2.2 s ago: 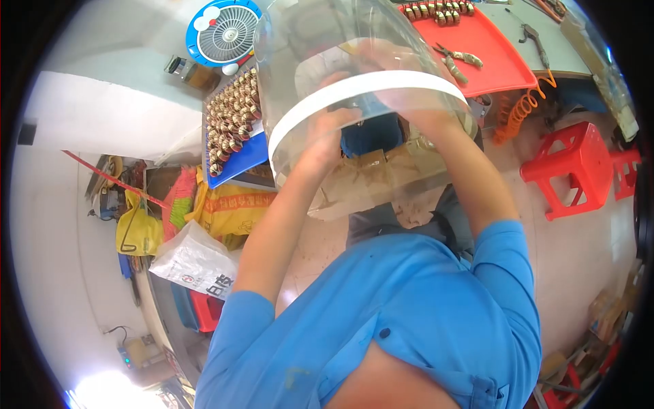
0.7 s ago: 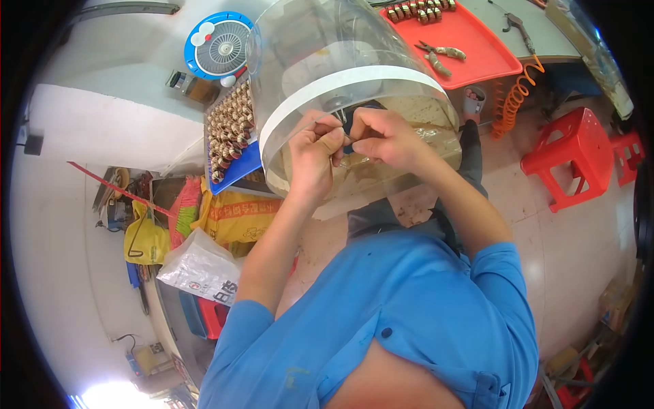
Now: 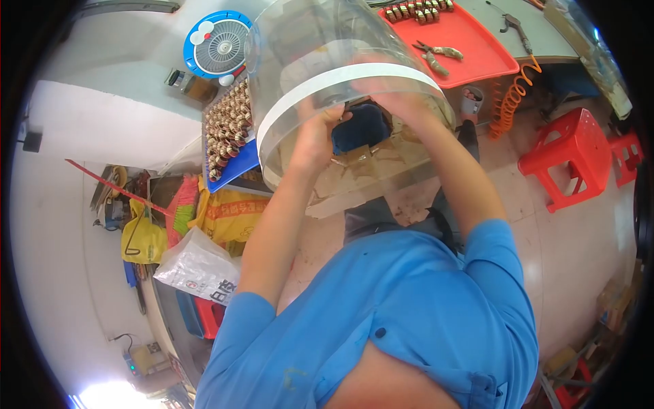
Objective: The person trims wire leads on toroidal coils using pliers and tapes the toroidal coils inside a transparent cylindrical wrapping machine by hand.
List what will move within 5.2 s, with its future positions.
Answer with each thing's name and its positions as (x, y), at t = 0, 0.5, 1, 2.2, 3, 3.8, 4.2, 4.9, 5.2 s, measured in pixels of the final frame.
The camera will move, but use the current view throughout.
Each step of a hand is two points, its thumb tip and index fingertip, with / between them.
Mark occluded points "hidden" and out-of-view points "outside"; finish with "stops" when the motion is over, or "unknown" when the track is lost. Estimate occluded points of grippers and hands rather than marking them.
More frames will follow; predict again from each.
left hand: (342, 105)/(324, 78) (343, 105)/(325, 78) (342, 106)/(325, 79) (341, 104)/(326, 81) (341, 107)/(326, 81) (345, 106)/(334, 76) (343, 105)/(330, 81) (220, 136)/(217, 122) (248, 58)/(253, 48)
right hand: (353, 82)/(346, 68) (350, 82)/(341, 68) (351, 74)/(346, 74) (348, 76)/(340, 71) (353, 78)/(343, 71) (353, 92)/(352, 83) (357, 88)/(356, 82) (472, 156)/(477, 151) (487, 125)/(489, 113)

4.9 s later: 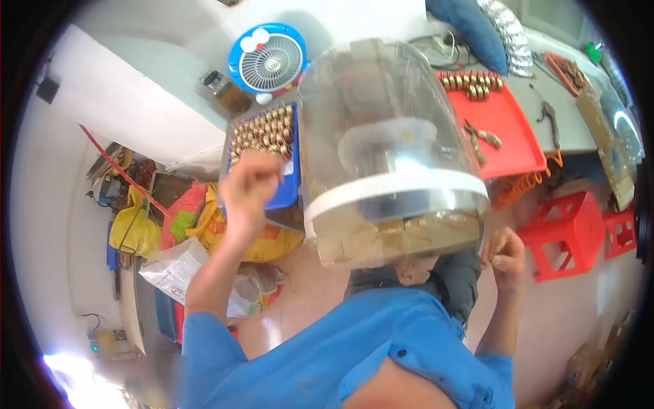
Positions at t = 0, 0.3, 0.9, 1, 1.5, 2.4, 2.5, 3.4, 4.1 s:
pliers with taped handles: (478, 138) (478, 138) (478, 138) (478, 138) (478, 138) (478, 138) (478, 138) (475, 141) (504, 111)
small metal hex key: hidden (506, 239) hidden hidden hidden (456, 4) outside hidden hidden
left hand: (272, 183)/(274, 169) (300, 88)/(307, 79) (324, 76)/(329, 76) (312, 77)/(316, 75) (264, 131)/(272, 114) (440, 21)/(460, 23) outside (362, 15)/(382, 16) (238, 269)/(236, 258)
right hand: (497, 259)/(500, 252) (514, 232)/(517, 219) (523, 139)/(521, 129) (506, 117)/(506, 107) (492, 95)/(490, 87) (483, 29)/(479, 15) (502, 54)/(497, 38) (480, 151)/(480, 127) (503, 119)/(502, 112)

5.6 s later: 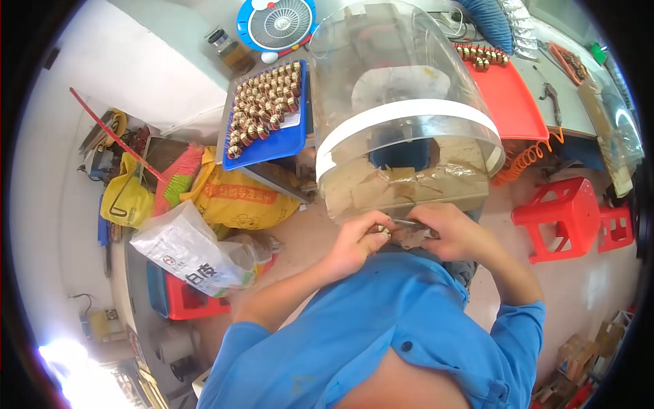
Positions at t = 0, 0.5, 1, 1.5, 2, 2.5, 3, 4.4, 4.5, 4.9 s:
pliers with taped handles: (417, 226) (430, 216) (435, 206) (434, 204) (444, 172) (437, 170) (437, 166) (438, 170) stops
copper-wound toroidal coil: (381, 231) (391, 213) (397, 206) (395, 196) (419, 176) (415, 164) (416, 161) (416, 168) stops
left hand: (386, 236)/(389, 229) (396, 215)/(401, 209) (401, 208)/(408, 202) (402, 192)/(405, 189) (421, 185)/(426, 161) (412, 168)/(405, 153) (414, 157)/(409, 152) (416, 168)/(408, 151) (416, 171)/(407, 146) (415, 173)/(404, 151)
right hand: (423, 238)/(415, 222) (445, 231)/(435, 215) (442, 220)/(433, 202) (439, 219)/(433, 197) (424, 184)/(433, 164) (425, 170)/(426, 159) (426, 163)/(423, 155) (427, 172)/(425, 162) (425, 174)/(424, 163) (425, 178)/(423, 168)

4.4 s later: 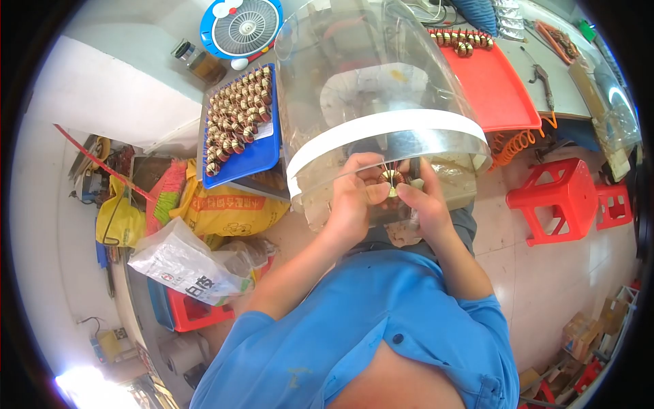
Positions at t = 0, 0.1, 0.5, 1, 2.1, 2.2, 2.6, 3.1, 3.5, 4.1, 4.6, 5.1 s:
pliers with taped handles: (416, 183) (416, 184) (415, 184) (418, 179) (411, 174) (410, 173) (416, 180) (413, 177) (411, 172) (413, 170) (415, 179) (412, 173)
copper-wound toroidal coil: (391, 181) (391, 182) (391, 184) (393, 177) (386, 167) (386, 166) (392, 179) (390, 177) (388, 170) (388, 168) (391, 179) (388, 177)
left hand: (391, 183)/(382, 161) (391, 186)/(381, 157) (390, 189)/(378, 162) (385, 167)/(380, 161) (380, 156)/(373, 156) (380, 154)/(373, 154) (387, 173)/(378, 169) (385, 172)/(374, 167) (383, 164)/(373, 162) (383, 163)/(373, 160) (387, 177)/(377, 169) (384, 177)/(373, 167)
right hand: (403, 186)/(402, 173) (402, 188)/(402, 173) (402, 192)/(400, 178) (403, 178)/(401, 167) (397, 166)/(397, 156) (396, 166)/(396, 156) (402, 181)/(402, 168) (402, 172)/(396, 159) (400, 168)/(394, 150) (398, 168)/(395, 148) (403, 180)/(397, 158) (399, 173)/(390, 159)

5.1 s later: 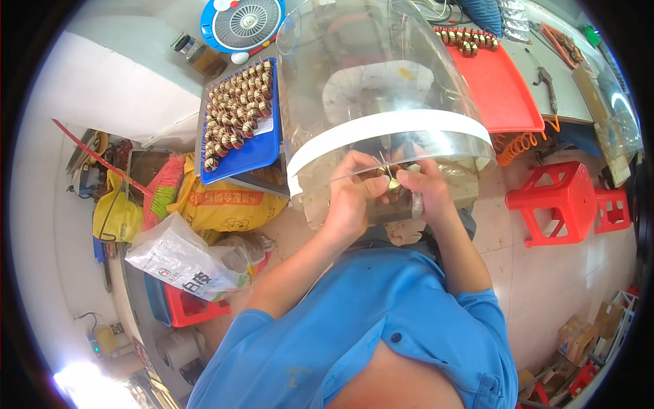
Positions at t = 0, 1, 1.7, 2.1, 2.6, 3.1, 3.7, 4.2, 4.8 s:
pliers with taped handles: (415, 174) (412, 170) (416, 181) (415, 182) (415, 177) (402, 239) (401, 225) (402, 228) (404, 231)
copper-wound toroidal coil: (391, 177) (389, 168) (392, 181) (392, 186) (390, 178) (360, 210) (361, 234) (363, 238) (358, 248)
left hand: (387, 177)/(376, 167) (385, 167)/(373, 160) (389, 187)/(377, 157) (392, 191)/(381, 159) (386, 181)/(376, 156) (356, 209)/(363, 199) (364, 232)/(373, 224) (367, 246)/(371, 240) (365, 251)/(372, 243)
right hand: (402, 174)/(393, 158) (398, 166)/(396, 149) (404, 179)/(401, 164) (404, 184)/(396, 172) (403, 176)/(394, 163) (398, 251)/(383, 229) (406, 237)/(395, 220) (425, 235)/(412, 224) (422, 238)/(410, 224)

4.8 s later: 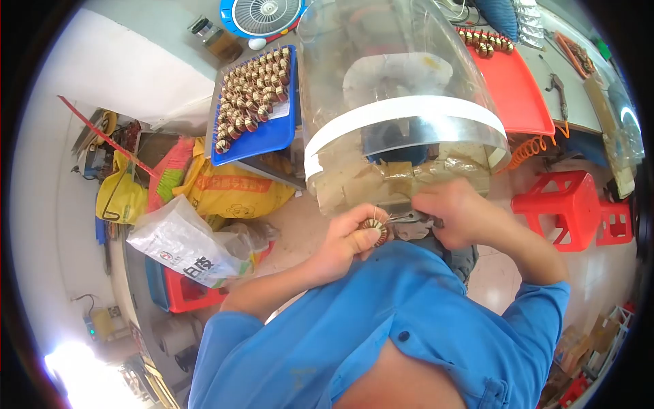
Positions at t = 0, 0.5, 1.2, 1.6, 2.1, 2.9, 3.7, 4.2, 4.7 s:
pliers with taped handles: (419, 219) (414, 236) (419, 217) (423, 214) (419, 220) (417, 209) (432, 183) (434, 170) (432, 167)
copper-wound toroidal coil: (374, 232) (372, 254) (372, 224) (373, 231) (373, 238) (371, 213) (398, 184) (411, 170) (408, 165)
left hand: (382, 234)/(388, 228) (375, 258)/(386, 253) (378, 222)/(382, 218) (379, 234)/(384, 228) (378, 242)/(384, 236) (375, 220)/(382, 211) (406, 188)/(409, 175) (406, 172)/(404, 146) (402, 162)/(397, 144)
right hand: (436, 227)/(426, 212) (441, 236)/(429, 224) (436, 230)/(424, 215) (438, 222)/(428, 207) (429, 228)/(422, 213) (434, 217)/(420, 200) (413, 196)/(419, 175) (421, 172)/(420, 160) (419, 163)/(415, 155)

